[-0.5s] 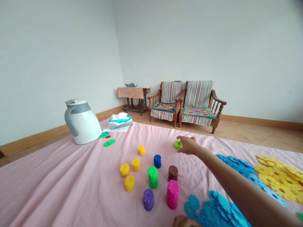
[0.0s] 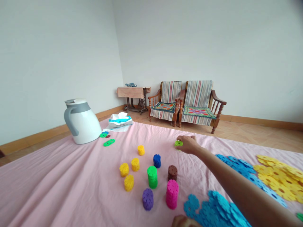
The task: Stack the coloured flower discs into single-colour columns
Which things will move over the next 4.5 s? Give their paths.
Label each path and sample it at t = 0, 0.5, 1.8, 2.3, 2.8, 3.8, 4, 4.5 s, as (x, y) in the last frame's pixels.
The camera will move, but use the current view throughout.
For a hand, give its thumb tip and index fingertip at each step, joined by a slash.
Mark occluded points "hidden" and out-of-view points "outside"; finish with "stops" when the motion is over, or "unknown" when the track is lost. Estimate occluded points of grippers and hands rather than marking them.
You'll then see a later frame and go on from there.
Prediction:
pile of light blue flower discs: (218, 213) (218, 213) outside outside outside outside outside outside
light blue flower disc stack: hidden hidden hidden hidden hidden (250, 219) (231, 214) (203, 191)
right hand: (177, 146)/(177, 140) (209, 176)/(202, 170) (241, 200)/(226, 193) outside/(230, 213) (240, 210)/(235, 215) (251, 217)/(243, 219) (235, 210)/(230, 211) (221, 196)/(210, 188)

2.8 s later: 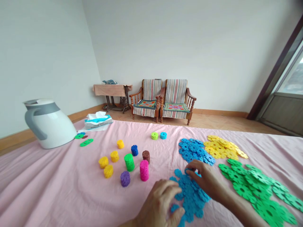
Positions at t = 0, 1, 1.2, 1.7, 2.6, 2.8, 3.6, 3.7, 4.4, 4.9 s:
pile of light blue flower discs: (190, 197) (204, 211) (195, 204) stops
light blue flower disc stack: hidden (191, 174) (182, 175) (167, 166) stops
light blue flower disc: hidden hidden hidden hidden hidden hidden (185, 175) (185, 176) (181, 176) (168, 164)
left hand: (184, 212)/(183, 193) outside/(199, 201) (171, 201)/(180, 204) (168, 203)/(173, 180) (174, 206)/(172, 182) (172, 205)/(172, 182) unknown
right hand: (187, 170)/(185, 174) (191, 172)/(187, 175) (184, 171)/(182, 173) (178, 166)/(172, 162) (172, 167)/(167, 164) (183, 170)/(180, 168) (187, 172)/(185, 171) (187, 173)/(185, 170) (187, 182)/(180, 178) (171, 167)/(166, 164)

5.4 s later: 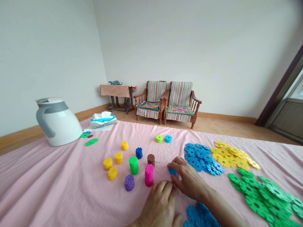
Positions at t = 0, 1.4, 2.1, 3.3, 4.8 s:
light blue flower disc: hidden hidden (197, 185) (173, 170) hidden
left hand: (182, 219)/(179, 190) (180, 217)/(179, 190) (180, 216)/(179, 190) (185, 219)/(179, 189) (172, 206)/(172, 170)
right hand: (174, 175)/(169, 172) (179, 174)/(176, 170) (196, 179)/(194, 176) (178, 174)/(173, 169) (188, 174)/(178, 168)

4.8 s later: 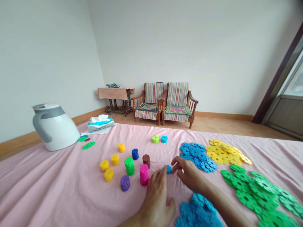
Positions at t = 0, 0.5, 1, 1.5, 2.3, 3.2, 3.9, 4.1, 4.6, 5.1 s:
pile of light blue flower discs: (198, 212) (198, 212) (198, 212) (198, 212) (198, 212) (203, 218) stops
light blue flower disc: hidden hidden hidden (189, 185) (168, 168) stops
left hand: (167, 204)/(167, 169) (163, 205)/(168, 189) (165, 206)/(169, 190) (165, 206)/(169, 191) (165, 206)/(169, 189) outside outside outside outside outside
right hand: (181, 172)/(172, 167) (170, 174)/(163, 162) (180, 176)/(175, 171) (198, 189)/(189, 183) (172, 174)/(170, 167) (200, 167)/(201, 175) (198, 168)/(201, 177) stops

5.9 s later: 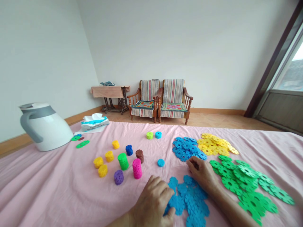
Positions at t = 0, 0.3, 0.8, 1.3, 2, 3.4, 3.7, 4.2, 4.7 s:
pile of light blue flower discs: (189, 201) (183, 202) stops
light blue flower disc stack: (160, 163) (160, 163) (160, 163) (162, 163) (166, 172) stops
light blue flower disc: (167, 207) (165, 167) (163, 160) hidden hidden hidden hidden hidden hidden
light blue flower disc: hidden hidden hidden hidden hidden hidden hidden (186, 178) (178, 172)
left hand: (171, 207)/(176, 198) (164, 173)/(167, 170) (160, 163)/(161, 164) (161, 166)/(161, 166) (166, 177)/(168, 175) (167, 179)/(165, 178) (166, 179)/(165, 178) (171, 182)/(169, 170) (169, 178)/(169, 173)
right hand: (188, 161)/(190, 169) (188, 161)/(190, 169) (188, 161)/(190, 169) (188, 162)/(190, 169) (187, 172)/(184, 172) (175, 176)/(170, 168) (180, 177)/(170, 166) (192, 179)/(187, 175) (180, 171)/(182, 174)

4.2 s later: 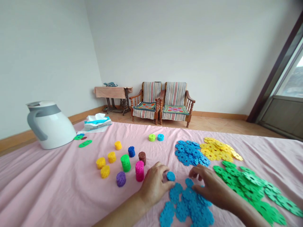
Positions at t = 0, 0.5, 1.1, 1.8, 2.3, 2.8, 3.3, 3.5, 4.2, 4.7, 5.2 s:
light blue flower disc: (189, 183) (181, 176) (172, 175) hidden hidden hidden hidden hidden hidden hidden hidden
light blue flower disc: hidden hidden hidden (177, 177) (172, 173) hidden hidden hidden hidden hidden hidden
light blue flower disc: hidden hidden hidden hidden hidden hidden hidden hidden (185, 188) (172, 173) hidden
left hand: (174, 186)/(172, 174) (172, 182)/(173, 177) (172, 182)/(172, 177) (172, 183)/(172, 177) (171, 183)/(171, 178) (170, 184)/(168, 179) (169, 183)/(168, 180) (173, 185)/(171, 174) (174, 182)/(172, 176) (173, 183)/(171, 179) (174, 183)/(172, 176)
right hand: (196, 184)/(191, 180) (184, 175)/(186, 178) (178, 171)/(176, 173) (182, 177)/(182, 179) (176, 171)/(176, 174) (183, 179)/(177, 181) (183, 178)/(178, 180) (193, 182)/(189, 184) (189, 186)/(187, 185) (175, 172)/(176, 174) (197, 192)/(191, 186)

